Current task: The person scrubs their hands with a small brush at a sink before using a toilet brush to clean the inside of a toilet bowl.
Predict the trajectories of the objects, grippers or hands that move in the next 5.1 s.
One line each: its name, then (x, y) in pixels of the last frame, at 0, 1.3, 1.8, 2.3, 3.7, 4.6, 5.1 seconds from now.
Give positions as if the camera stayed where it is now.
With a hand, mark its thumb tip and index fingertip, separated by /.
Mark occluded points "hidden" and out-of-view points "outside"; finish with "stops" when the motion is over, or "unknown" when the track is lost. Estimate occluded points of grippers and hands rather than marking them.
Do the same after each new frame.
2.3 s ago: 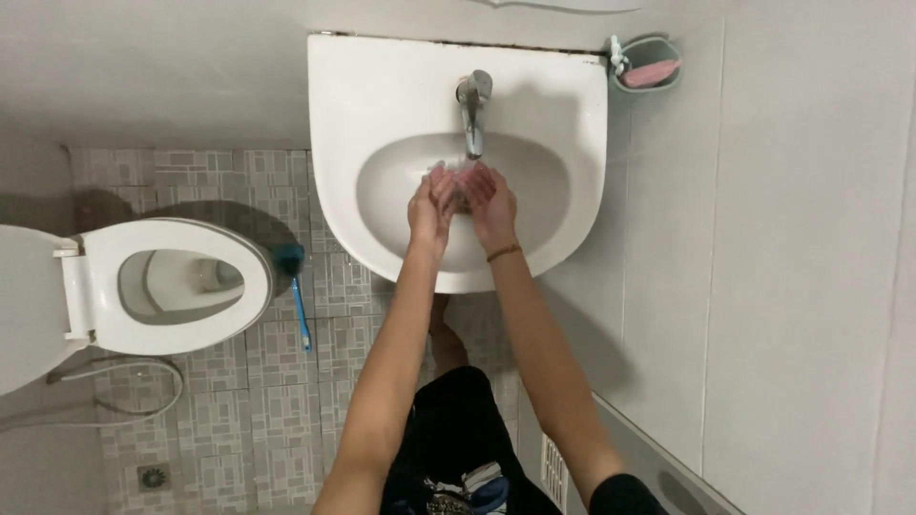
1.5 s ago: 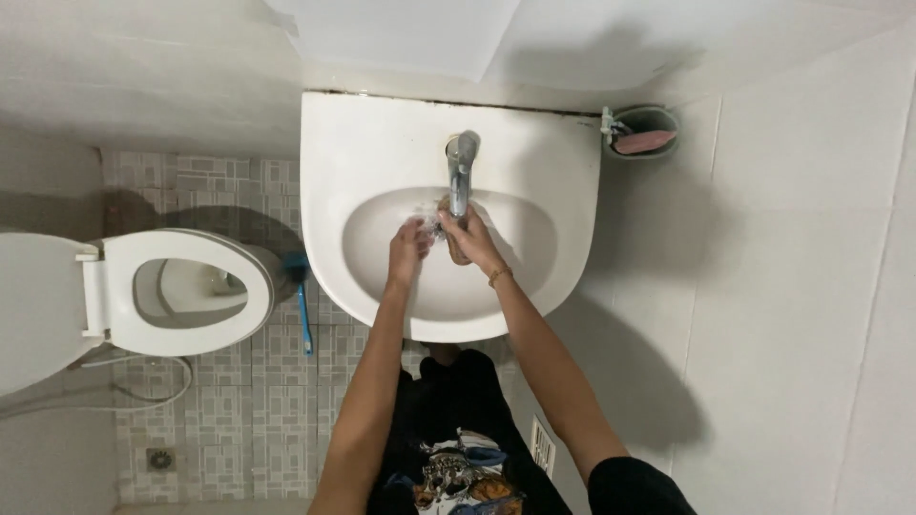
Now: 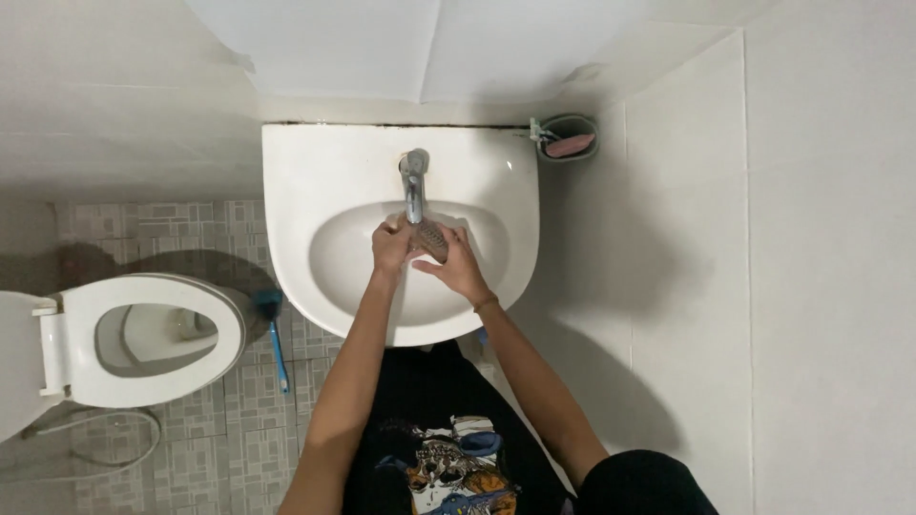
small brown scrub brush: (431, 240) (436, 258) (458, 245) (472, 223) (526, 158) stops
left hand: (420, 211)/(411, 221) (385, 241)/(389, 234) (386, 197)/(392, 178) (374, 219)/(380, 206) (406, 209)/(415, 207) (402, 276)/(411, 272) (431, 226)/(439, 223)
right hand: (418, 252)/(434, 224) (428, 270)/(436, 246) (449, 269)/(458, 221) (456, 241)/(479, 209) (434, 212)/(427, 222) (403, 271)/(391, 279) (456, 217)/(443, 216)

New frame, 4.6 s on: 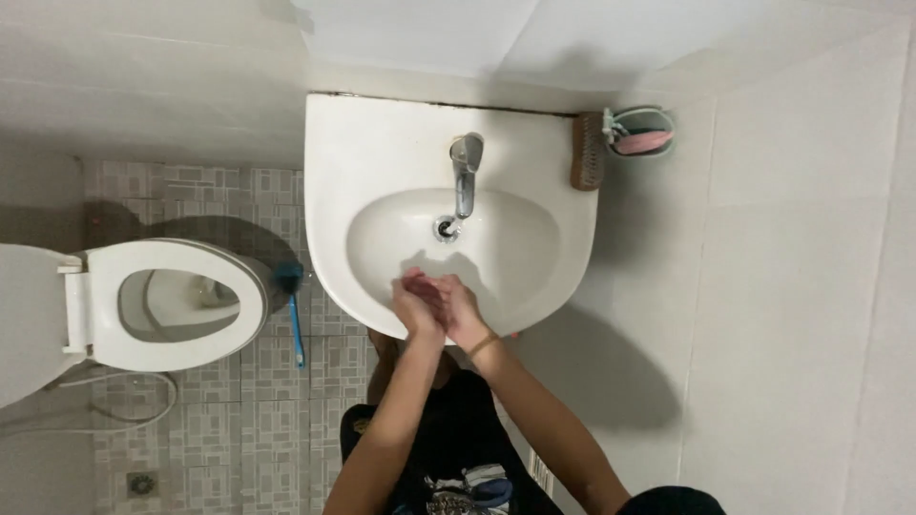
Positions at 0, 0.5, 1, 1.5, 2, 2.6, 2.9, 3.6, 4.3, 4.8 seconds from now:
left hand: (432, 271)/(441, 267) (469, 221)/(478, 219) (447, 213)/(455, 212) (483, 204)/(489, 202) (431, 212)/(440, 211) (464, 218)/(458, 237) (438, 239)/(439, 242) (424, 259)/(425, 254) (445, 208)/(432, 187) (453, 159)/(441, 155)
right hand: (436, 268)/(422, 275) (500, 215)/(485, 213) (478, 221)/(472, 233) (503, 210)/(497, 207) (431, 204)/(440, 209) (466, 182)/(460, 166) (448, 194)/(446, 183) (475, 257)/(473, 249) (485, 216)/(474, 211) (454, 193)/(439, 192)

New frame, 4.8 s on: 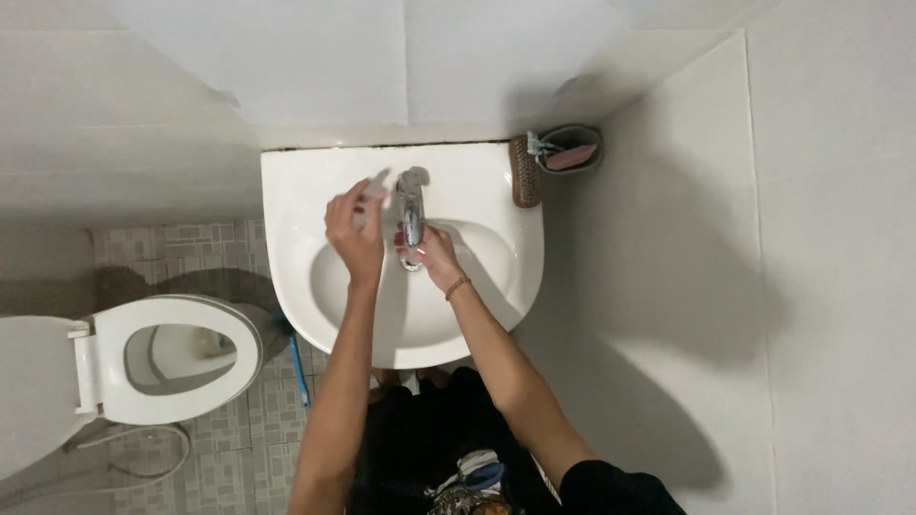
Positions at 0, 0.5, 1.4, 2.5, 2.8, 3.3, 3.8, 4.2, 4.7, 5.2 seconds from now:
left hand: (394, 197)/(384, 194) (379, 212)/(391, 214) (392, 207)/(412, 202) (400, 258)/(415, 258) (385, 250)/(409, 234) (372, 250)/(400, 237) (413, 235)/(407, 209) (406, 224)/(401, 205) (360, 260)/(374, 253) (390, 233)/(405, 229)
right hand: (413, 225)/(400, 226) (440, 236)/(433, 245) (448, 200)/(424, 189) (438, 252)/(420, 249) (445, 253)/(425, 248) (450, 218)/(442, 205) (441, 204)/(426, 198) (413, 258)/(403, 243) (420, 233)/(395, 240) (431, 234)/(414, 238)

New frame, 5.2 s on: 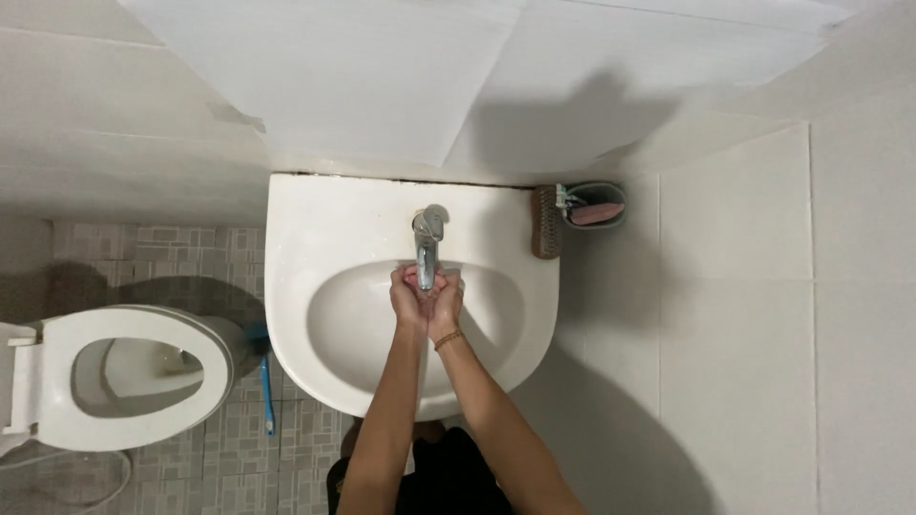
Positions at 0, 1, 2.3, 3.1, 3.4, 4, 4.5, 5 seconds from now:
left hand: (399, 270)/(414, 264) (395, 248)/(417, 237) (345, 318)/(358, 312) (394, 371)/(408, 340) (397, 365)/(398, 355) (229, 470)/(226, 453) outside (219, 501)/(229, 492)
right hand: (442, 273)/(424, 277) (451, 265)/(438, 239) (422, 277)/(430, 278) (457, 362)/(448, 343) (447, 353)/(455, 344) (322, 411)/(314, 406) (202, 495)/(207, 492) (255, 445)/(262, 443)

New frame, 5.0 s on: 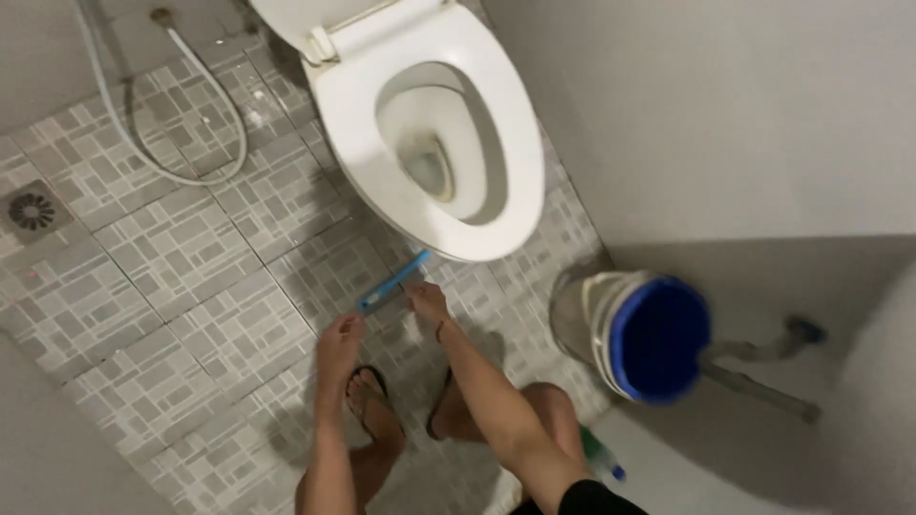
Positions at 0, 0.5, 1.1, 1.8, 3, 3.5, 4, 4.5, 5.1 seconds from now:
blue toilet brush: (406, 270) (429, 271) (548, 286) (638, 117) outside outside outside outside outside
left hand: (356, 313)/(359, 311) (374, 307)/(373, 309) (514, 367)/(496, 352) outside/(626, 508) unknown
right hand: (404, 291)/(404, 294) (411, 275)/(417, 279) (522, 303)/(517, 306) (598, 287)/(573, 218) (412, 13)/outside (206, 83)/(218, 50) outside outside outside

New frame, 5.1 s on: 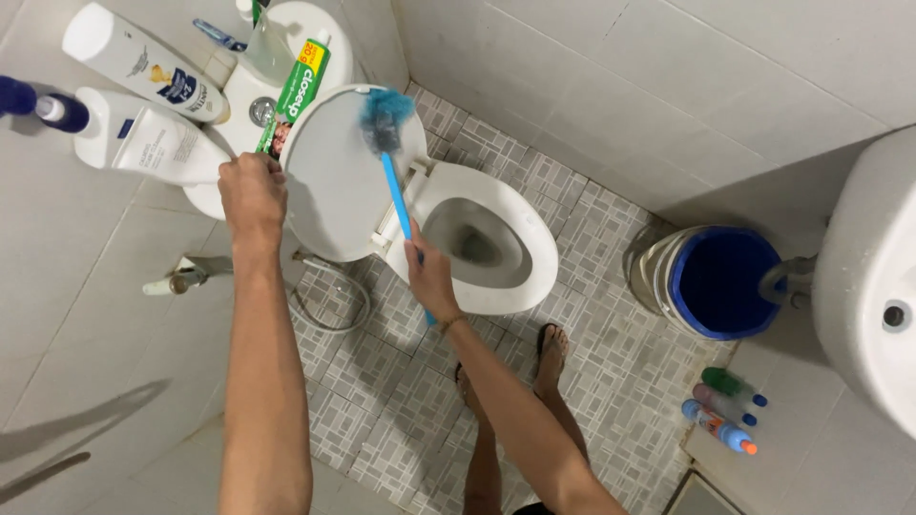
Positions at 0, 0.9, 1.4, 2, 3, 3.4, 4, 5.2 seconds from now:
blue toilet brush: (401, 207) (391, 233) (396, 288) (484, 259) (437, 251) (443, 310) (478, 247) (486, 220)
left hand: (270, 176)/(274, 172) (275, 177)/(279, 172) (275, 189)/(277, 174) (274, 178)/(277, 174) (266, 202)/(273, 184) (269, 199)/(273, 179) (274, 193)/(275, 175) (278, 203)/(270, 181)
right hand: (408, 247)/(408, 221) (398, 276)/(397, 250) (399, 310)/(398, 293) (496, 293)/(491, 265) (442, 289)/(445, 263) (457, 344)/(454, 325) (496, 285)/(487, 248) (505, 255)/(490, 226)

